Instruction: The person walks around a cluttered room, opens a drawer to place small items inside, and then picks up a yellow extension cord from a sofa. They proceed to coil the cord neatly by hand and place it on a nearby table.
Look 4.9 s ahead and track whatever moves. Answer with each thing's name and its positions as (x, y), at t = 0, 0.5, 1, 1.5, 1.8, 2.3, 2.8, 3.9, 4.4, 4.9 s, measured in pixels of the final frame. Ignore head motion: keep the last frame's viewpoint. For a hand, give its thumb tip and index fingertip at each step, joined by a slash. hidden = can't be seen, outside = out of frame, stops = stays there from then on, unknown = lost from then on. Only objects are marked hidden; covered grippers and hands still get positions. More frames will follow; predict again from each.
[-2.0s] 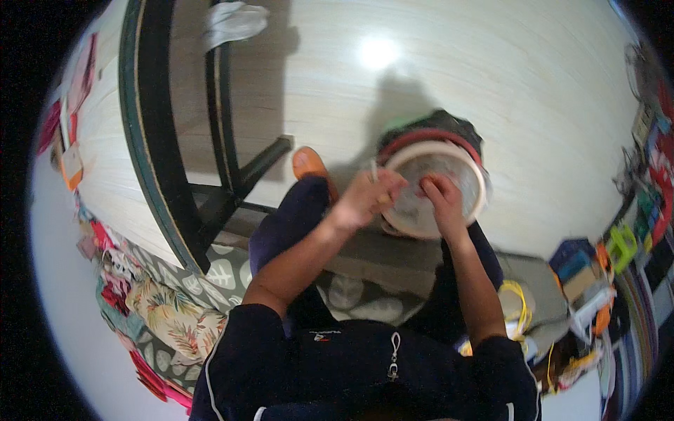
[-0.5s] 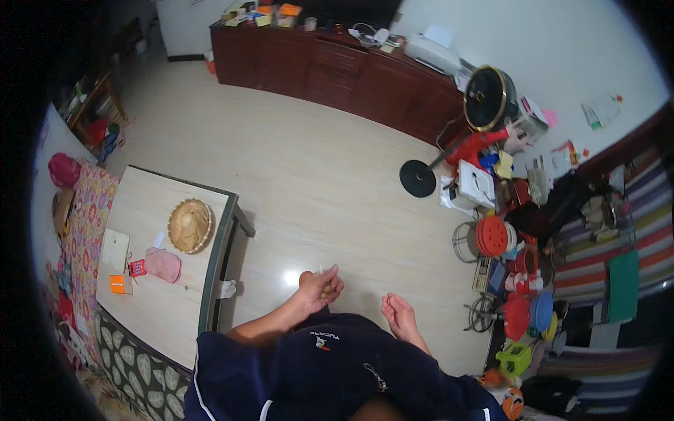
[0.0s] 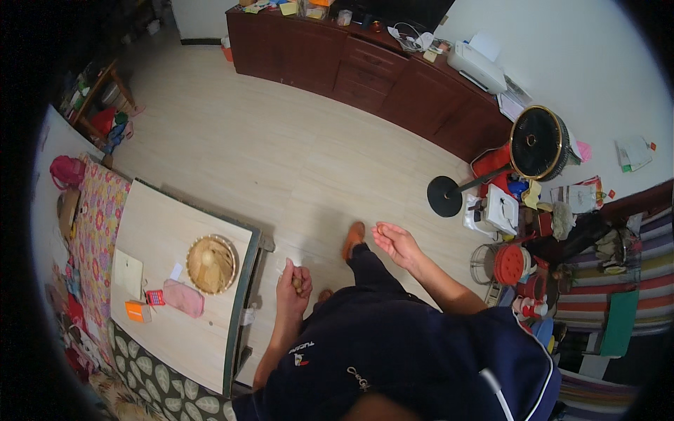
handful of small tan items with a thin stick: (298, 282) (285, 144) (317, 45) (330, 31) (350, 23) (362, 22) (360, 27) (368, 57) (368, 58) hidden
left hand: (285, 261)/(295, 279) (272, 129)/(283, 138) (316, 38)/(321, 42) (326, 28)/(332, 29) (344, 21)/(352, 22) (355, 18)/(363, 20) (353, 23)/(361, 25) (364, 53)/(367, 54) stops
right hand: (384, 227)/(378, 225) (352, 87)/(348, 89) (385, 68)/(381, 67) (390, 58)/(389, 58) (387, 61)/(386, 61) (376, 49)/(373, 51) (378, 58)/(381, 56) (377, 54)/(378, 53) (373, 54)/(375, 55) (379, 59)/(379, 60)

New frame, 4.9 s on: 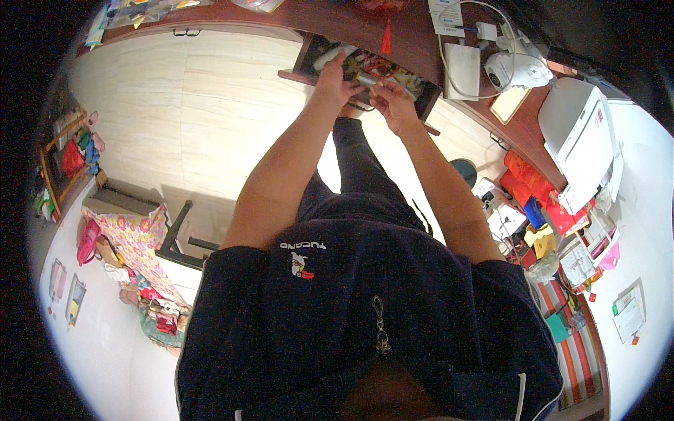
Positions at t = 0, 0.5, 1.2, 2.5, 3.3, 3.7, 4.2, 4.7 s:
small tan nut-like pieces: (374, 92) (365, 91) (416, 40) hidden hidden hidden hidden hidden
dark red wooden drawer: (360, 91) (361, 87) (338, 55) (338, 55) hidden hidden hidden hidden
left hand: (343, 55)/(347, 57) (338, 93)/(351, 96) (288, 141)/(296, 139) (282, 260)/(286, 256) (316, 237)/(318, 231) (337, 257)/(338, 251) (356, 259)/(358, 253) (320, 271)/(322, 265)
right hand: (378, 86)/(379, 85) (360, 98)/(365, 86) (409, 63)/(417, 61) (225, 193)/(232, 187) (212, 127)/(216, 124) (239, 196)/(242, 191) (245, 229)/(246, 224) (217, 214)/(218, 209)

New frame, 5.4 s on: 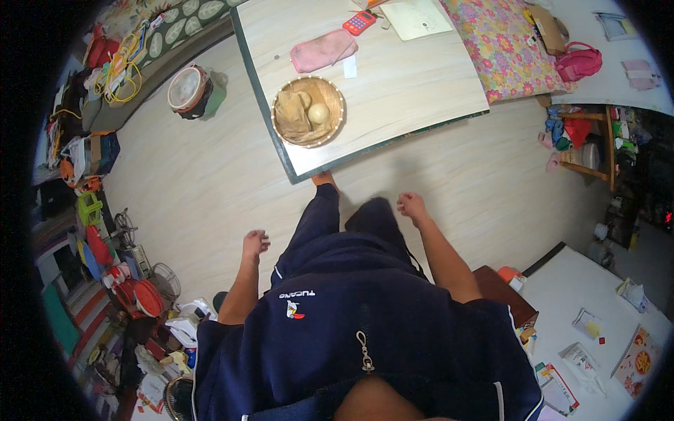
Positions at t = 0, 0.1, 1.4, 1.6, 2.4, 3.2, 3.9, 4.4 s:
white paper slip with blue logo: (350, 66) (350, 66) (355, 65) (354, 55) (288, 95) (146, 223) (143, 215) (141, 201)
left hand: (262, 231)/(264, 231) (258, 217)/(260, 217) (296, 113)/(305, 119) (334, 67)/(341, 73) (290, 111)/(292, 106) (152, 214)/(155, 209) (149, 204)/(150, 195) (146, 199)/(146, 188)
right hand: (399, 196)/(398, 197) (396, 182)/(394, 183) (361, 71)/(356, 66) (359, 59)/(351, 52) (297, 91)/(294, 89) (148, 208)/(138, 200) (141, 204)/(144, 195) (140, 168)/(143, 176)

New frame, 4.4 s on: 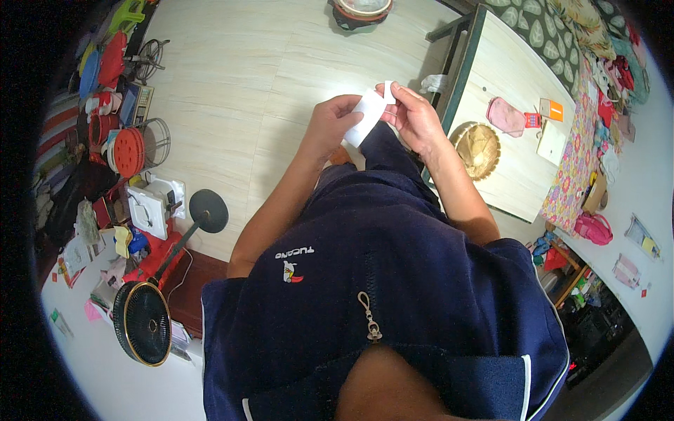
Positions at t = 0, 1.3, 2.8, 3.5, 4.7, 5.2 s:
white paper slip with blue logo: (366, 116) outside (362, 5) (365, 5) hidden hidden
plain white piece of paper: (362, 120) outside hidden hidden hidden hidden
left hand: (362, 114)/(366, 100) outside (358, 3)/(360, 4) (360, 3)/(360, 5) (350, 13)/(345, 12) (337, 24)/(334, 26)
right hand: (396, 84)/(379, 88) outside/(443, 0) (368, 4)/(369, 6) outside/(373, 3) (370, 42)/(366, 46) (379, 42)/(374, 48)

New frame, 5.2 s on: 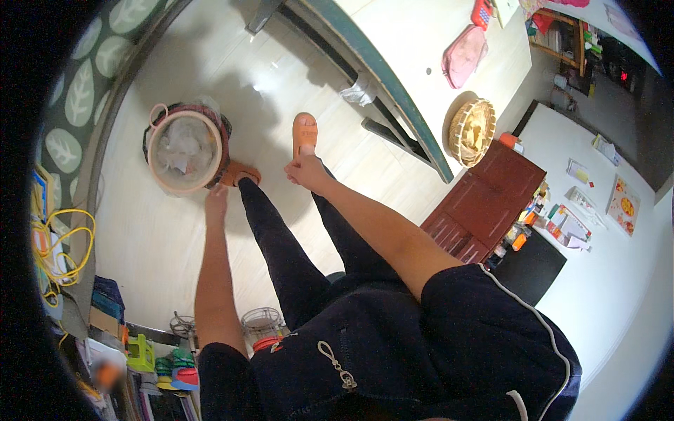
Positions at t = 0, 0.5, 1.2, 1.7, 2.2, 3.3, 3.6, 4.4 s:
left hand: (227, 185)/(225, 184) (239, 202)/(238, 197) (231, 201)/(230, 196) (182, 261)/(182, 253) (189, 236)/(189, 227) (184, 261)/(188, 253) (200, 292)/(200, 284) (244, 279)/(247, 274)
right hand: (288, 165)/(293, 172) (344, 168)/(348, 157) (406, 196)/(403, 193) (385, 216)/(382, 210) (392, 227)/(388, 222) (391, 191)/(387, 186) (344, 134)/(342, 128) outside

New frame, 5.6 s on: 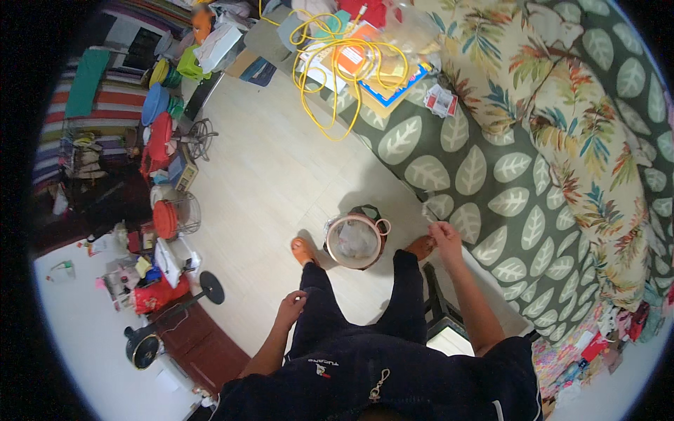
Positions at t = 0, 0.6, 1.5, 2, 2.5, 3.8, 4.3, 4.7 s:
clear plastic wrapper: (430, 209) (253, 213) (310, 19) hidden hidden hidden hidden hidden
yellow extension cord: (345, 68) (345, 68) (345, 68) (345, 68) (343, 66) (332, 76) (308, 69) (287, 88)
left hand: (304, 298)/(304, 295) (213, 281)/(216, 279) (204, 200)/(209, 203) (225, 111)/(229, 112) (334, 54)/(344, 36) (295, 67)/(306, 63) (280, 38)/(287, 30) (248, 53)/(250, 50)
right hand: (435, 226)/(430, 228) (272, 210)/(278, 198) (328, 2)/(330, 6) (340, 82)/(350, 86) (275, 140)/(278, 146) (330, 65)/(326, 72) (316, 57)/(315, 58) (295, 75)/(288, 73)

